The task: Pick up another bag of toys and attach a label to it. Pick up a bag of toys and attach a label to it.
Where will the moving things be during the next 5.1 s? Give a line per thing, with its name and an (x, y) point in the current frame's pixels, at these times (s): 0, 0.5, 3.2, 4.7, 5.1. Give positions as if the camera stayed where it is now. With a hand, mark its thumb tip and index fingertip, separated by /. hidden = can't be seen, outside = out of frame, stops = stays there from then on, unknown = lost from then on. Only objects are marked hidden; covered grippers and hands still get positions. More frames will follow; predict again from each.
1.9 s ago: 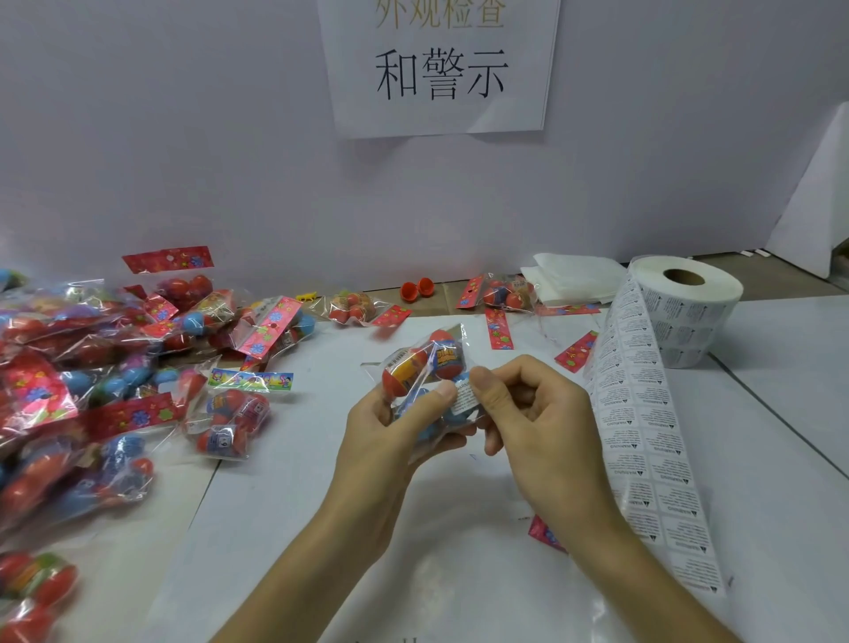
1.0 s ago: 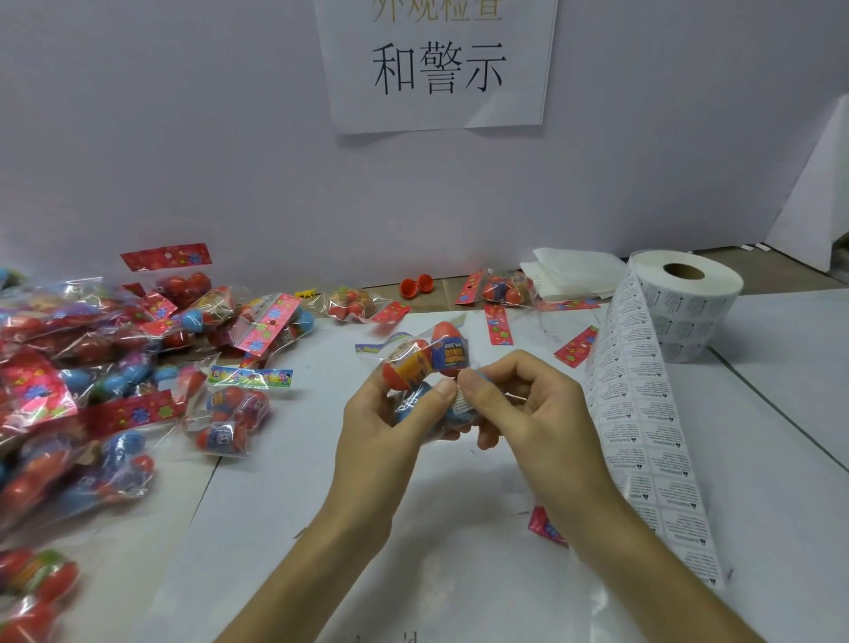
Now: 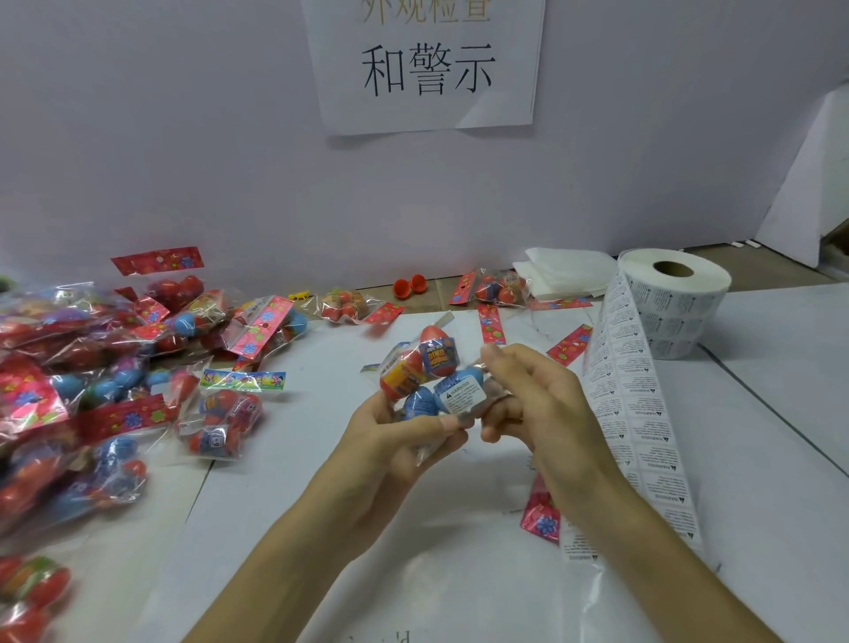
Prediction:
bag of red and blue toy eggs with blue header: (435, 381) (414, 390) hidden hidden hidden
bag of red toy eggs with red header: (494, 288) (494, 288) (494, 288) (442, 299) (405, 414)
left hand: (457, 427)/(455, 384) (431, 401)/(421, 375) (413, 402)/(461, 423) (371, 357)/(373, 363) (393, 374)/(398, 381)
right hand: (476, 345)/(467, 378) (447, 385)/(451, 382) (775, 305)/(754, 298) (466, 283)/(445, 288) (434, 379)/(413, 386)

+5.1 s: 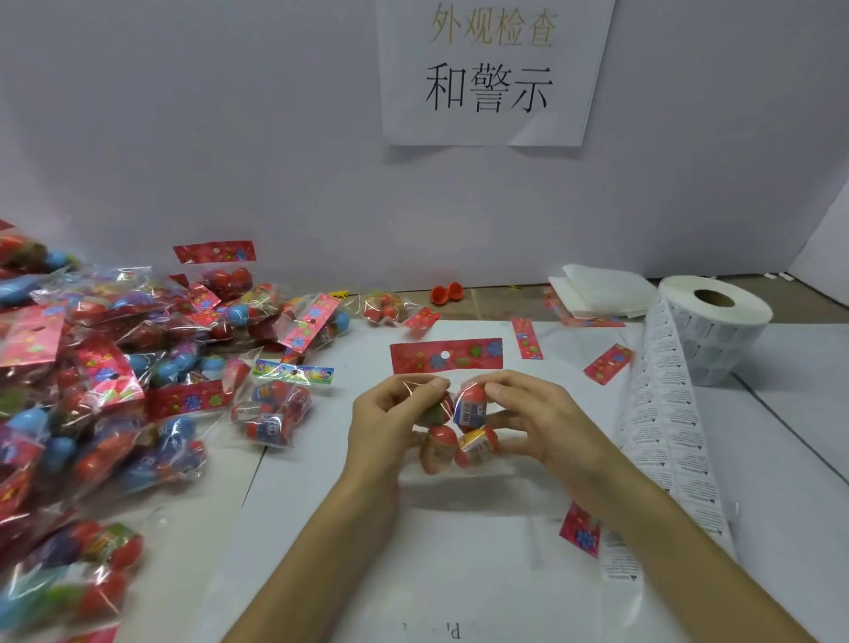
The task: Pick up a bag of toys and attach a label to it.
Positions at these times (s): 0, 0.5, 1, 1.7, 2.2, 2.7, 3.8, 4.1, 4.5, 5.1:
bag of red toy eggs with red header: (455, 418) (466, 422) (487, 422) (486, 415) (494, 414) (494, 425) (497, 435) (497, 436) (512, 417) (515, 417)
left hand: (443, 379)/(447, 386) (458, 387)/(460, 383) (490, 392)/(473, 379) (478, 458)/(491, 404) (482, 438)/(488, 410) (495, 450)/(480, 402) (463, 396)/(469, 384) (465, 391)/(467, 378) (471, 397)/(477, 409) (464, 395)/(466, 378)
right hand: (484, 387)/(463, 392) (482, 395)/(478, 394) (502, 390)/(492, 380) (500, 386)/(504, 393) (506, 381)/(513, 397) (504, 385)/(504, 398) (497, 388)/(498, 400) (501, 390)/(496, 398) (518, 374)/(518, 390) (514, 387)/(522, 392)

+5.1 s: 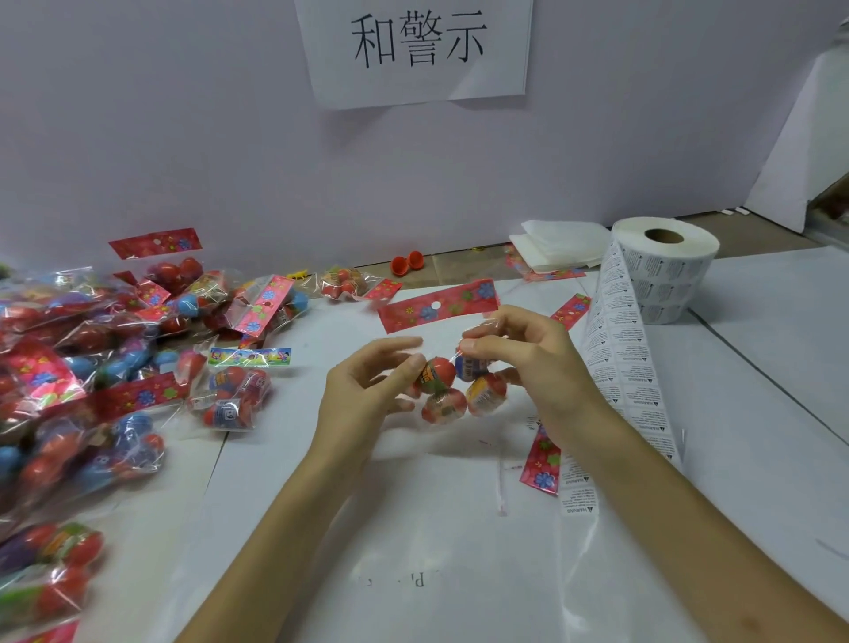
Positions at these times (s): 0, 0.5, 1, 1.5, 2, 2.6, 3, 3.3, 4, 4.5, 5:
bag of red toy eggs with red header: (455, 369) (407, 351) (443, 377) (405, 380) (404, 360) stops
roll of white labels with trailing strip: (620, 329) (620, 329) (620, 329) (637, 283) (582, 332) (552, 314) (538, 279) (536, 278) (596, 262) (625, 298) (625, 298)
small white warning label: hidden hidden hidden hidden hidden (481, 370) (481, 370) (482, 348) (528, 297) (491, 320) (489, 312)
left hand: (417, 357)/(418, 340) (435, 357)/(415, 334) (428, 362)/(440, 349) (401, 358)/(353, 320) (432, 366)/(411, 320) (491, 410)/(465, 344) (485, 381)/(457, 326) (479, 394)/(468, 332) (518, 435)/(516, 361) (472, 371)/(496, 332) (469, 364)/(492, 327)
right hand: (464, 343)/(472, 346) (435, 360)/(427, 341) (454, 345)/(454, 354) (542, 277)/(545, 266) (558, 321)/(594, 262) (556, 291)/(563, 248) (472, 392)/(473, 357) (476, 385)/(478, 363) (531, 303)/(528, 302) (482, 352)/(482, 303) (495, 325)/(484, 321)

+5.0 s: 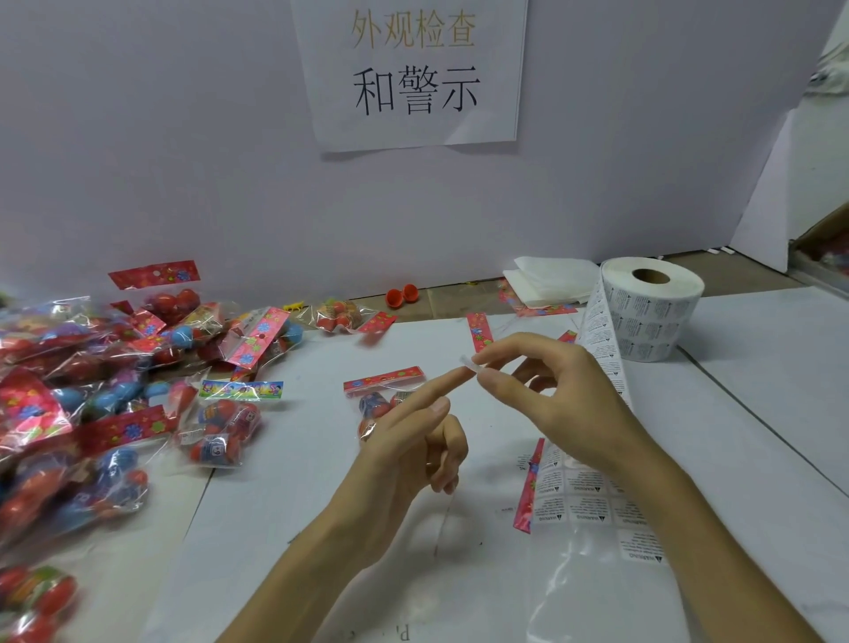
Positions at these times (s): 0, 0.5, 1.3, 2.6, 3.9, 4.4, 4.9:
bag of red toy eggs with red header: (385, 404) (385, 404) (401, 396) (366, 379) (337, 377) (387, 378) (387, 374)
small white warning label: (471, 365) (477, 377) (455, 362) (408, 373) (375, 374) (399, 386) (428, 402)
left hand: (457, 406)/(481, 367) (457, 410)/(471, 371) (384, 403)/(351, 365) (407, 396)/(394, 367) (379, 386)/(363, 364) (444, 414)/(421, 370) (427, 403)/(411, 368)
right hand: (484, 366)/(474, 361) (481, 372)/(486, 370) (438, 415)/(451, 350) (452, 381)/(422, 375) (448, 393)/(438, 364) (432, 389)/(443, 373) (444, 380)/(441, 379)

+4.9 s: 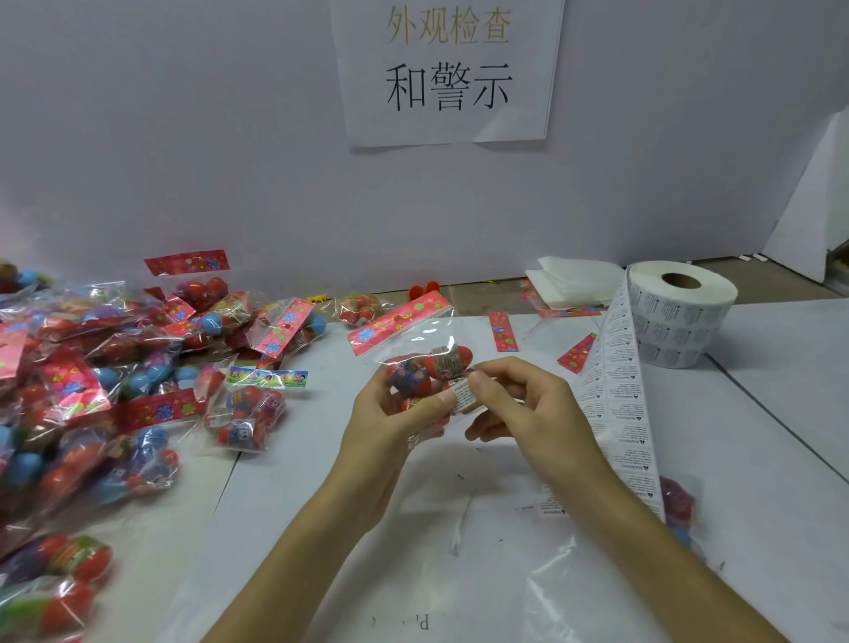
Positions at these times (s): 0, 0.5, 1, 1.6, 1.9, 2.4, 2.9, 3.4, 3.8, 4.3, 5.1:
bag of red toy eggs with red header: (422, 365) (424, 369) (418, 370) (423, 370) (430, 370) (429, 371) (422, 373) (430, 374) (429, 378) (421, 381) (428, 382)
left hand: (453, 397)/(435, 363) (449, 389)/(432, 362) (444, 386)/(431, 361) (461, 409)/(435, 366) (469, 417)/(443, 366) (474, 401)/(447, 365) (448, 392)/(444, 369) (462, 425)/(443, 371) (467, 404)/(458, 371) (447, 390)/(439, 376) (458, 415)/(449, 380)
right hand: (470, 376)/(466, 374) (446, 401)/(463, 369) (453, 396)/(457, 374) (468, 380)/(464, 382) (462, 383)/(470, 383) (470, 381)/(472, 395) (461, 388)/(462, 391) (468, 383)/(472, 396) (469, 385)/(468, 399) (450, 400)/(464, 397) (462, 384)/(471, 403)

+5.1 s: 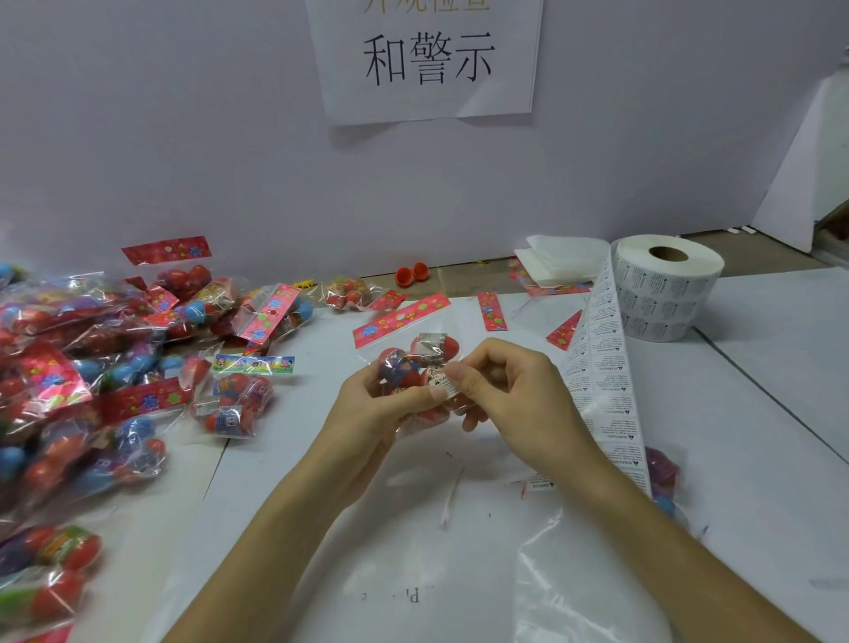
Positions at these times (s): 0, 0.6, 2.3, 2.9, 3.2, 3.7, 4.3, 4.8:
bag of red toy eggs with red header: (414, 362) (450, 393) hidden hidden hidden hidden hidden hidden
small white warning label: (439, 379) (480, 441) hidden hidden hidden hidden hidden hidden
bag of multicolored toy eggs with red header: (349, 294) (349, 294) (349, 294) (349, 294) (340, 292) (406, 312) (423, 348) (431, 369)
left hand: (444, 394)/(436, 360) (472, 405)/(466, 389) unknown

